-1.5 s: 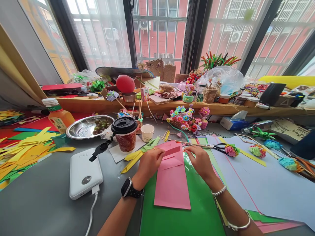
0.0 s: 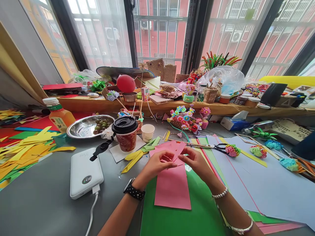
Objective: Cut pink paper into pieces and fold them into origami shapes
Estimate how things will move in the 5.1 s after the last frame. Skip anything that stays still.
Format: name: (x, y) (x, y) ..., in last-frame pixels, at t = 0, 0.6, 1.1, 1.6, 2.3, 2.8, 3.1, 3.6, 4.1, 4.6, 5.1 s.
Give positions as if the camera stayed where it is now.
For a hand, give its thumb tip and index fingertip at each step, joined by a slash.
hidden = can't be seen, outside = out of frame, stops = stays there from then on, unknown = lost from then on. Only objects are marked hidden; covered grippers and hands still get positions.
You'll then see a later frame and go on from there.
small folded pink paper piece: (176, 155) (175, 157) (172, 161) (175, 165) (174, 164) (171, 168) (172, 169) (172, 169) (170, 170) stops
left hand: (178, 165)/(175, 158) (174, 162)/(176, 159) (174, 156)/(176, 154) (176, 158)/(176, 158) (173, 152)/(174, 160) (171, 152)/(171, 160) (171, 150)/(169, 160) (172, 150)/(174, 158) (174, 154)/(175, 156) (175, 154)/(176, 160) (174, 156)/(172, 164)
right hand: (179, 156)/(177, 154) (179, 154)/(176, 154) (177, 158)/(174, 159) (180, 155)/(178, 150) (181, 158)/(174, 151) (179, 160)/(171, 153) (180, 162)/(171, 154) (178, 161)/(170, 155) (177, 155)/(176, 159) (176, 157)/(174, 160) (177, 157)/(176, 162)

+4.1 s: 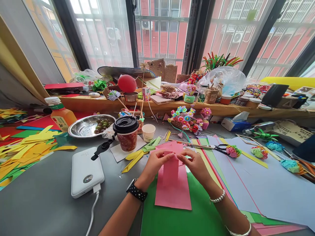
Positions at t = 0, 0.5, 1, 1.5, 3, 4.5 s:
small folded pink paper piece: (171, 170) (169, 168) (168, 170) (168, 172) (168, 176) (171, 180)
left hand: (175, 154)/(176, 156) (176, 154)/(177, 160) (175, 156)/(173, 164) (176, 158)/(173, 165) (179, 167)/(174, 155) (176, 159)/(175, 164)
right hand: (178, 155)/(177, 159) (177, 157)/(175, 160) (178, 157)/(176, 162) (178, 160)/(176, 163) (177, 162)/(177, 166) (174, 161)/(176, 167)

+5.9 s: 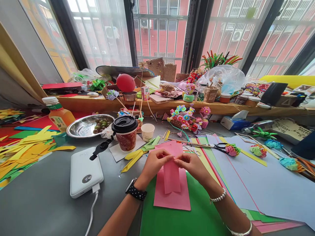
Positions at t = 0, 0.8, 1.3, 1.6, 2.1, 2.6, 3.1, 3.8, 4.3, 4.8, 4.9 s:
small folded pink paper piece: (172, 174) (172, 170) (170, 180) (171, 158) (169, 146) (170, 143) (172, 144) (175, 144) (175, 145) (173, 144) (173, 144)
left hand: (174, 156)/(173, 160) (175, 156)/(174, 160) (177, 167)/(175, 172) (174, 159)/(172, 159) (176, 156)/(174, 159) (172, 152)/(173, 155) (171, 152)/(170, 152) (173, 154)/(169, 145) (177, 162)/(172, 147) (176, 158)/(171, 146) (176, 157)/(172, 147)
right hand: (174, 161)/(173, 164) (176, 155)/(178, 162) (174, 161)/(174, 165) (180, 152)/(180, 157) (178, 152)/(180, 156) (174, 159)/(173, 163) (177, 158)/(173, 155) (176, 157)/(173, 158) (176, 157)/(175, 160) (176, 156)/(176, 153) (177, 155)/(175, 157)

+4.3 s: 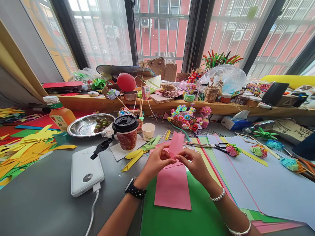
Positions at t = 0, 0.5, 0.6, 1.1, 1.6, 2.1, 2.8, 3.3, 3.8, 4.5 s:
small folded pink paper piece: (176, 145) (173, 143) (174, 143) (174, 144) (174, 144) (180, 149) (180, 153) (177, 162) (174, 163) (175, 165)
left hand: (177, 162)/(173, 146) (177, 157)/(172, 146) (177, 157)/(173, 146) (179, 158)/(173, 147) (180, 158)/(174, 149) (179, 161)/(175, 151) (183, 171)/(181, 156) (177, 155)/(178, 157) (174, 153)/(173, 158) (173, 150)/(176, 152)
right hand: (177, 156)/(176, 159) (177, 155)/(176, 152) (178, 154)/(176, 156) (178, 153)/(178, 159) (180, 151)/(177, 160) (176, 157)/(174, 156) (186, 147)/(184, 147) (181, 153)/(179, 151) (182, 157)/(174, 148) (181, 155)/(176, 152)

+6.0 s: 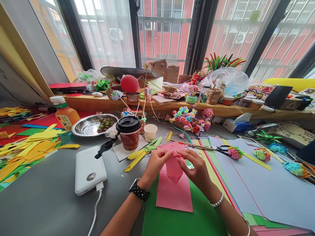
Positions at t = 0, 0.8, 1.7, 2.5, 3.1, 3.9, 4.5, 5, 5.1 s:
small folded pink paper piece: (174, 168) (176, 170) (176, 179) (173, 172) (173, 168) (172, 167) (176, 147) (171, 143) (169, 143)
left hand: (174, 151)/(172, 160) (179, 159)/(176, 165) (181, 165)/(175, 170) (180, 161)/(178, 166) (180, 157)/(179, 163) (179, 161)/(176, 167) (178, 155)/(178, 155) (171, 148)/(172, 152) (170, 148)/(170, 150)
right hand: (181, 160)/(176, 154) (180, 159)/(182, 164) (179, 159)/(182, 166) (179, 157)/(183, 167) (179, 157)/(182, 165) (180, 155)/(184, 164) (183, 151)/(186, 157) (176, 159)/(172, 161) (179, 157)/(175, 154)

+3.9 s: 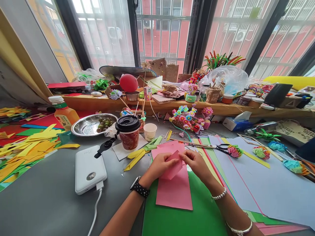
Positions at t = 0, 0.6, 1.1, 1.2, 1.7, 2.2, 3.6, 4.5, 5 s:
small folded pink paper piece: (172, 166) (176, 145) (171, 142) (169, 142) (175, 144) (178, 145) (173, 144) (173, 147) (173, 149)
left hand: (179, 160)/(175, 166) (177, 153)/(177, 154) (171, 147)/(172, 151) (169, 147)/(170, 149) (173, 151)/(171, 145) (176, 154)/(171, 144) (177, 155)/(171, 145) stops
right hand: (180, 154)/(184, 162) (183, 150)/(185, 155) (175, 158)/(172, 160) (178, 156)/(174, 153) (181, 157)/(175, 156) (181, 158)/(179, 158) (181, 153)/(180, 153) (178, 157)/(177, 161) (176, 160)/(177, 165)

